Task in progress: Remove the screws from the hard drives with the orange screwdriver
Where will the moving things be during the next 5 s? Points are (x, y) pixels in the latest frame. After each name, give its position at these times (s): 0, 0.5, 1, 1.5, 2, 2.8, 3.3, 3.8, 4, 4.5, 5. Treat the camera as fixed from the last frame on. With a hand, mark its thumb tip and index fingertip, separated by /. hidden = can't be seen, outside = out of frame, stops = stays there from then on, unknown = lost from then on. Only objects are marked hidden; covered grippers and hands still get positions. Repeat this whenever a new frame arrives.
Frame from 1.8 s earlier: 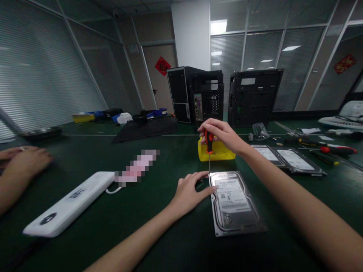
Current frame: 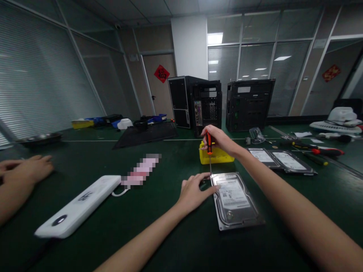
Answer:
orange and black screwdriver: (210, 150) (212, 151) (212, 150) (213, 151) (213, 151) (211, 151) (214, 149) (213, 146) (214, 145) (213, 143) (212, 142)
silver hard drive: (235, 199) (235, 199) (235, 199) (235, 199) (235, 199) (235, 199) (236, 199) (236, 189) (235, 186) (233, 184) (232, 182)
left hand: (219, 187)/(212, 175) (220, 188)/(213, 175) (220, 187)/(213, 175) (220, 188)/(213, 175) (220, 187)/(213, 176) (221, 187)/(213, 174) (233, 253)/(215, 167) (238, 225)/(211, 162) (236, 218)/(213, 161) (235, 213)/(213, 163) (234, 210)/(214, 166)
right hand: (207, 129)/(203, 136) (207, 136)/(208, 137) (206, 135)/(206, 139) (205, 140)/(209, 142) (205, 139)/(203, 140) (204, 143)/(206, 143) (207, 140)/(209, 142) (208, 138)/(208, 138) (208, 135)/(208, 136) (207, 133)/(207, 134) (207, 135)/(206, 131)

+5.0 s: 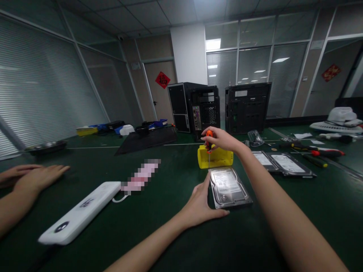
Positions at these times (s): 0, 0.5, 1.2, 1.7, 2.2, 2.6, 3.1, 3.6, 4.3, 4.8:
orange and black screwdriver: (209, 147) (220, 139) (218, 147) (215, 148) (215, 148) (213, 148) (210, 150) (212, 150) (217, 146) (218, 149)
left hand: (229, 215)/(211, 171) (229, 217)/(211, 170) (227, 215)/(212, 173) (227, 215)/(213, 174) (227, 216)/(213, 174) (228, 216)/(213, 174) (228, 216)/(214, 175) (229, 216)/(215, 175) (214, 184)/(213, 177) (212, 181)/(211, 179)
right hand: (203, 140)/(202, 137) (213, 133)/(214, 133) (212, 149)/(210, 151) (209, 151)/(207, 152) (208, 152)/(205, 153) (206, 151)/(203, 152) (206, 151)/(202, 153) (209, 149)/(204, 150) (217, 123)/(209, 128) (214, 128)/(209, 134)

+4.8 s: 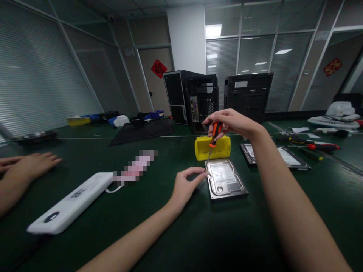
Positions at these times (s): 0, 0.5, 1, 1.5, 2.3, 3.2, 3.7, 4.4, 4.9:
left hand: (207, 173)/(206, 171) (208, 174)/(207, 173) (208, 177)/(208, 174) (209, 176)/(209, 173) (210, 178)/(212, 177) (211, 179)/(212, 179) (211, 178)/(211, 179) stops
right hand: (210, 118)/(204, 124) (210, 119)/(204, 125) (207, 122)/(201, 128) (206, 122)/(201, 128) (210, 118)/(204, 124) (206, 122)/(200, 129) (204, 124)/(199, 132) (204, 122)/(199, 130) (205, 121)/(200, 128)

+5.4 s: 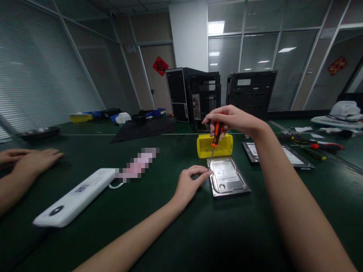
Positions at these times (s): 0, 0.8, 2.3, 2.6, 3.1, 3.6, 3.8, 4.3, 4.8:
right hand: (209, 117)/(204, 124) (210, 116)/(204, 123) (205, 119)/(200, 125) (205, 120)/(200, 128) (204, 122)/(200, 130) (203, 121)/(198, 129) (203, 121)/(197, 128) (202, 126)/(194, 126) (203, 124)/(195, 125)

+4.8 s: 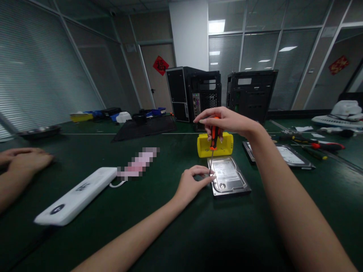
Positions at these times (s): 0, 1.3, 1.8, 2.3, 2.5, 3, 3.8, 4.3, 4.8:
orange and black screwdriver: (214, 142) (210, 141) (207, 141) (205, 140) (205, 140) (205, 140) (214, 138) (209, 142) (208, 142)
right hand: (203, 123)/(195, 124) (206, 133)/(193, 123) (203, 135)/(193, 120) (202, 131)/(196, 128) (201, 132)/(195, 129) (201, 133)/(196, 131) (209, 129)/(207, 126) (206, 136)/(202, 133) (204, 137)/(201, 133)

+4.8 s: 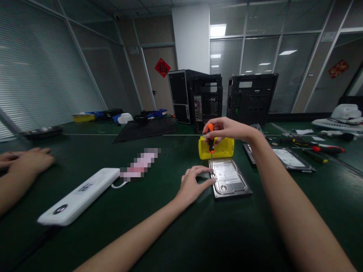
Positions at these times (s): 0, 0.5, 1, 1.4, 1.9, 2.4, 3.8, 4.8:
left hand: (215, 179)/(213, 171) (216, 179)/(213, 172) (216, 179)/(214, 172) (216, 179)/(214, 172) (216, 180)/(213, 172) (216, 180)/(214, 172) (216, 180)/(214, 172) (219, 186)/(216, 173)

